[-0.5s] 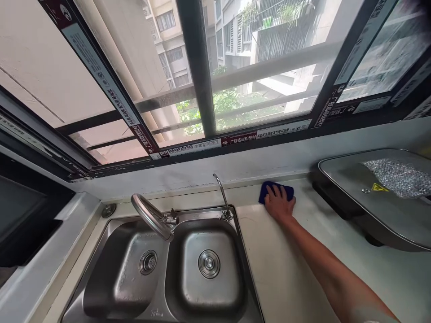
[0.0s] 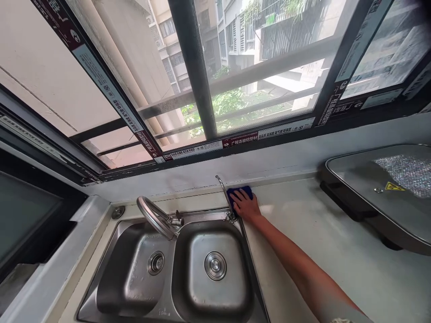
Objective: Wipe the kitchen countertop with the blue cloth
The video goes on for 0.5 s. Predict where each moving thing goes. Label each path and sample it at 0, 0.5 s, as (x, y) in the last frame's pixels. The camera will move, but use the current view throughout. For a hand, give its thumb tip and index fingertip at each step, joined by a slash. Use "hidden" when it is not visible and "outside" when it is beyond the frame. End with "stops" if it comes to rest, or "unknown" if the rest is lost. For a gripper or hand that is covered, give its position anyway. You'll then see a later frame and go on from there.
blue cloth: (240, 198) (271, 212)
right hand: (236, 202)/(230, 194) (268, 217)/(262, 205)

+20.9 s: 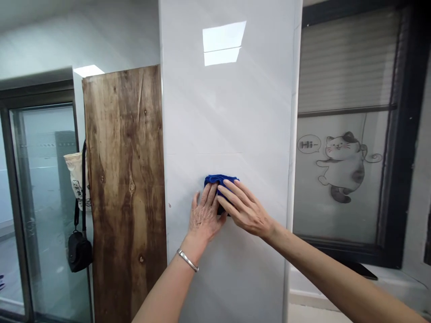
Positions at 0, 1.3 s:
blue cloth: (222, 193) (221, 183)
left hand: (224, 209)/(222, 188) (185, 242)/(168, 227)
right hand: (228, 212)/(215, 207) (214, 199)/(205, 178)

